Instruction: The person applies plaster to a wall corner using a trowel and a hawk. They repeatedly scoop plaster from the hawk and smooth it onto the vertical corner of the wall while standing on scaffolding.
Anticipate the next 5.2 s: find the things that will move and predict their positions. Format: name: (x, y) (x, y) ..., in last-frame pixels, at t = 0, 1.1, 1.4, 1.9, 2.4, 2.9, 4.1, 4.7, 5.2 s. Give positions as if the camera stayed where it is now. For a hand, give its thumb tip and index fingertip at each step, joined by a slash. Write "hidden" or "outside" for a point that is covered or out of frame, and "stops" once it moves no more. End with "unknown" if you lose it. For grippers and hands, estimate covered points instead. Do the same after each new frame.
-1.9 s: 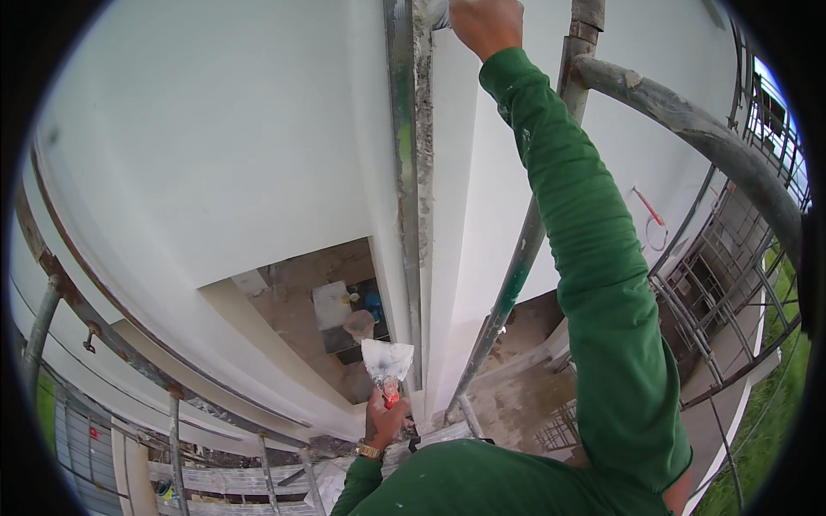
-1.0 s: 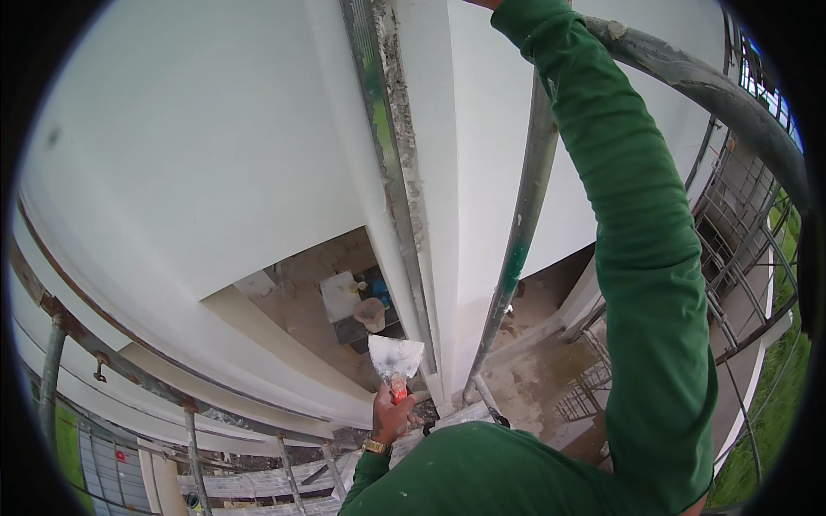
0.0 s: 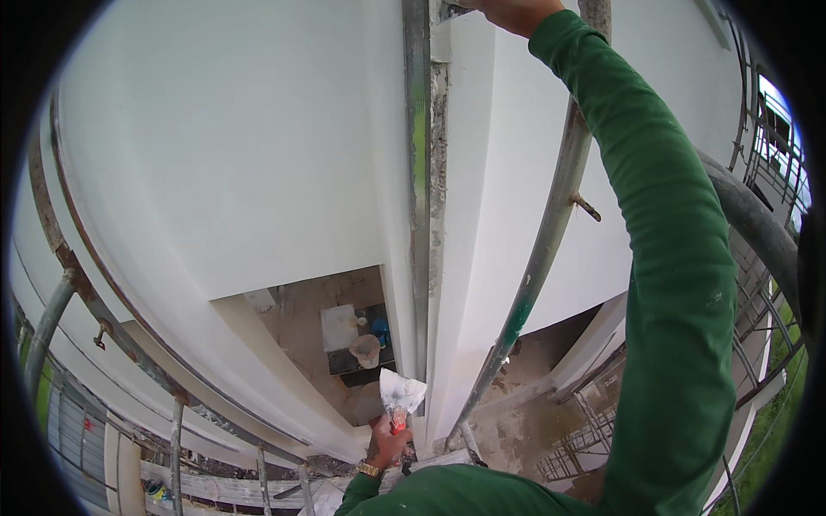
red-handled putty knife: (401, 400) (387, 401) (386, 354) (417, 366) (412, 365) (366, 386) (345, 391) (350, 401) (354, 406)
flat rectangular metal scraper: (454, 9) (424, 143) (410, 209) (481, 325) (468, 304) hidden hidden hidden outside
left hand: (400, 433)/(391, 416) (402, 425)/(393, 415) (385, 386)/(392, 369) (419, 405)/(422, 380) (421, 385)/(407, 362) (387, 412)/(376, 400) (369, 412)/(358, 412) (374, 421)/(364, 417) (376, 427)/(365, 419)
right hand: (465, 6)/(457, 9) outside (456, 213)/(438, 190) (498, 342)/(485, 325) (484, 303)/(472, 290) outside outside outside outside

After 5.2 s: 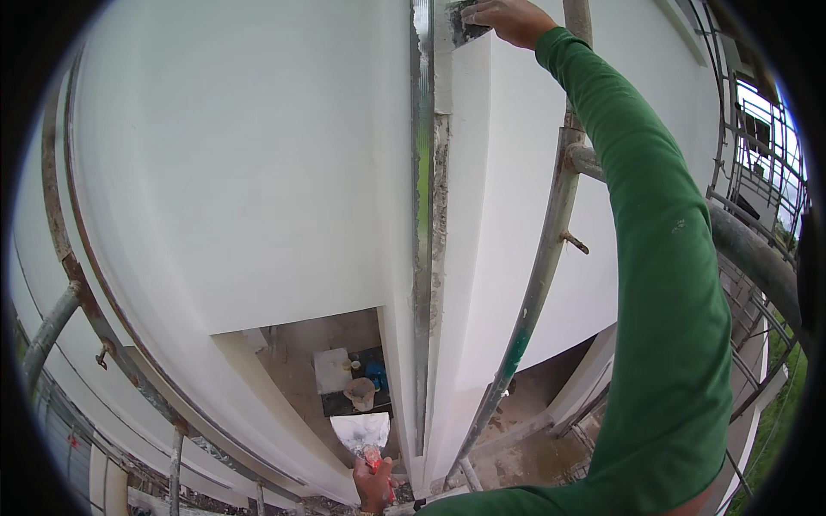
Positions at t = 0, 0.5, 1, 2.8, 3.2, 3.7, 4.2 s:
red-handled putty knife: (364, 439) (368, 431) (372, 430) (380, 429) (383, 436) (404, 454) (318, 464)
flat rectangular metal scraper: (467, 22) (491, 62) (441, 409) (430, 274) (452, 379) (465, 438) hidden
left hand: (386, 459)/(375, 452) (378, 455)/(374, 445) (389, 461)/(383, 448) (379, 455)/(379, 443) (383, 461)/(386, 447) (403, 475)/(405, 470) (343, 497)/(344, 492)
right hand: (492, 12)/(476, 15) (500, 42)/(491, 33) (457, 408)/(448, 407) (432, 299)/(431, 282) (457, 388)/(456, 386) (468, 442)/(466, 442) (504, 459)/(507, 459)

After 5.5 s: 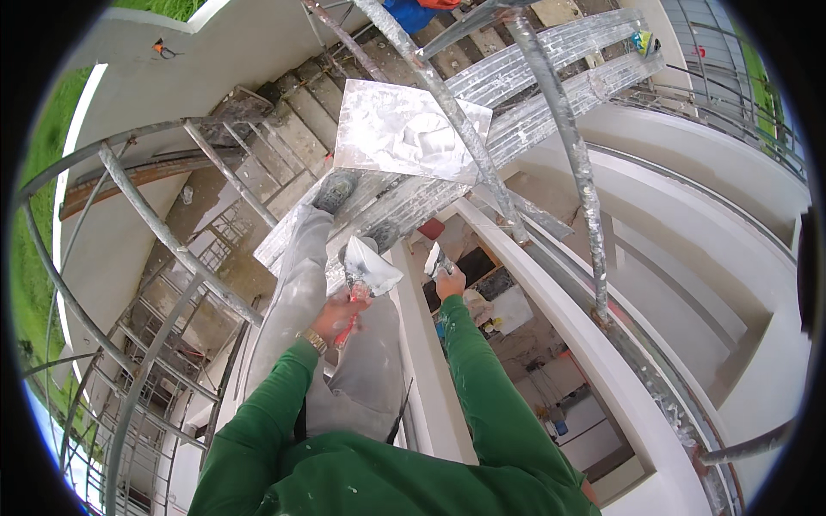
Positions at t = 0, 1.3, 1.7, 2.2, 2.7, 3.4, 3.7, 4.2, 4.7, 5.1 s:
red-handled putty knife: (366, 276) (342, 257) (344, 251) outside (488, 515) outside outside outside (453, 501) (481, 493)
flat rectangular metal scraper: (439, 262) (397, 176) (421, 191) outside outside outside outside outside outside outside
left hand: (369, 302)/(366, 299) (338, 279)/(345, 273) (323, 283)/(338, 272) outside outside/(482, 508) outside outside outside (429, 502)/(440, 494) (479, 495)/(478, 491)
right hand: (442, 268)/(444, 262) (405, 172)/(398, 166) (440, 206)/(428, 182) outside outside outside outside outside outside outside

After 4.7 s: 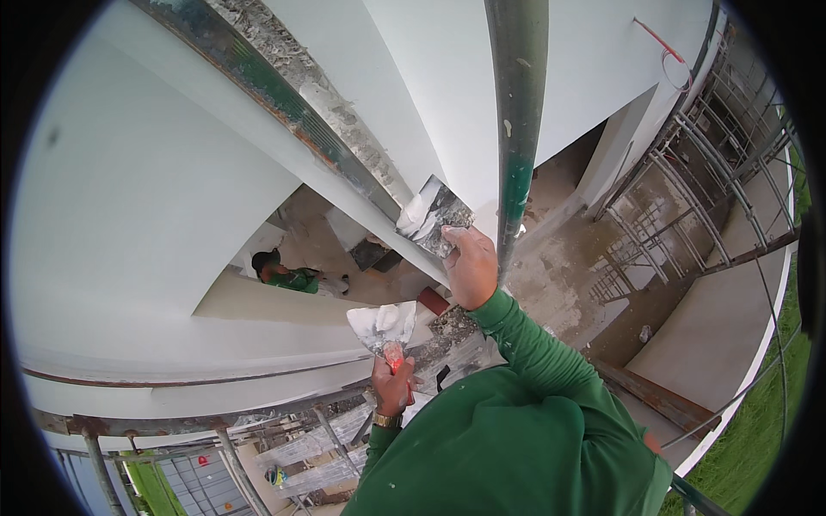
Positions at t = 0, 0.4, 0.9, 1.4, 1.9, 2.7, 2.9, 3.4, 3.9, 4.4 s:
red-handled putty knife: (385, 334) (363, 352) (361, 348) (375, 337) (398, 315) (389, 357) (384, 362) (396, 335) (404, 329) (399, 339)
flat rectangular metal scraper: (435, 217) (422, 191) (342, 139) (353, 154) (479, 275) (393, 173) (364, 167) (404, 193) (469, 263) (452, 276)
left hand: (408, 359)/(399, 347) (369, 383)/(368, 362) (368, 379)/(365, 358) (381, 369)/(380, 344) (403, 355)/(405, 328) (406, 380)/(397, 374) (403, 384)/(394, 382) (405, 363)/(403, 351) (399, 367)/(406, 341) (408, 364)/(396, 342)
right hand: (450, 232)/(440, 228) (426, 209)/(419, 202) (346, 179)/(356, 132) (376, 177)/(364, 154) (498, 282)/(481, 271) (393, 204)/(399, 168) (365, 206)/(373, 165) (426, 208)/(410, 188) (501, 285)/(479, 271) (472, 280)/(457, 264)

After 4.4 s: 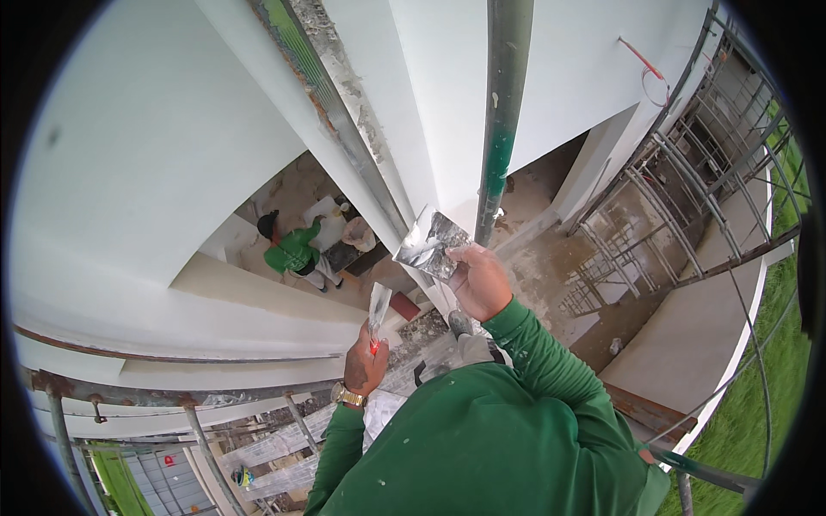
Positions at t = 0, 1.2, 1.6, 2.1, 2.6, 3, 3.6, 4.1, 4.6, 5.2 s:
red-handled putty knife: (377, 316) (363, 326) (343, 349) (349, 358) (341, 358) (341, 357) (340, 363) (342, 396) (358, 428) (445, 441)
flat rectangular metal scraper: (434, 245) (393, 184) (451, 281) (401, 140) (364, 110) (380, 107) (410, 137) (453, 294) (445, 293) (422, 292)
left hand: (385, 341)/(373, 320) (377, 351)/(368, 342) (357, 367)/(354, 367) (361, 373)/(358, 373) (355, 377)/(352, 378) (356, 376)/(352, 377) (353, 380)/(350, 380) (353, 404)/(353, 404) (367, 436)/(368, 432) (452, 436)/(453, 435)
right hand: (453, 248)/(439, 234) (418, 213)/(407, 189) (456, 288)/(452, 282) (407, 144)/(413, 139) (375, 110)/(386, 108) (384, 112)/(390, 107) (413, 147)/(418, 142) (463, 287)/(459, 285) (447, 292)/(450, 289) (422, 294)/(420, 288)

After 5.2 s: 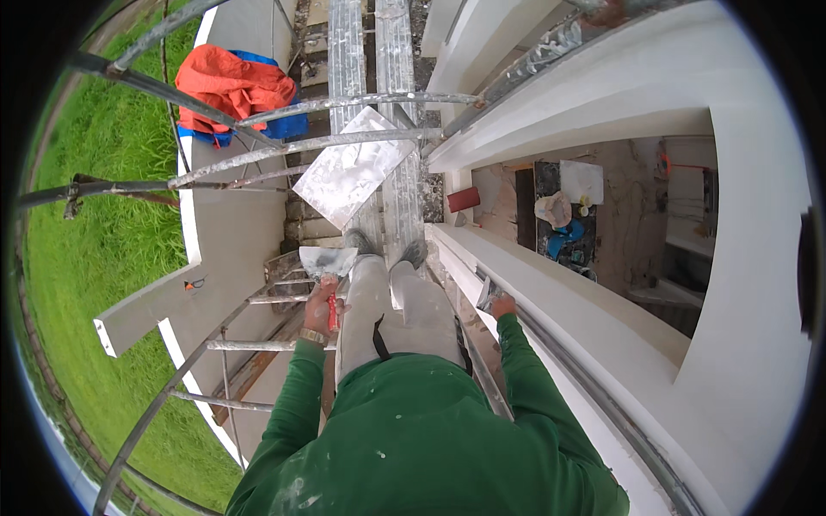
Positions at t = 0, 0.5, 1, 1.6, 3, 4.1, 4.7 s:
red-handled putty knife: (328, 268) (362, 262) (333, 263) (341, 263) (321, 299) (487, 280) (525, 288)
flat rectangular metal scraper: (488, 294) (436, 231) (359, 146) (372, 183) (369, 299) (563, 411) (595, 446)
left hand: (331, 283)/(332, 281) (369, 270)/(371, 270) (331, 271)/(338, 266) (336, 272)/(345, 266) (314, 348)/(328, 332) (447, 290)/(455, 277) (500, 293)/(500, 287)
right hand: (487, 296)/(492, 293) (437, 232)/(440, 226) (365, 154)/(362, 147) (376, 178)/(371, 177) (407, 300)/(370, 312) (545, 413)/(556, 414) (585, 447)/(589, 446)

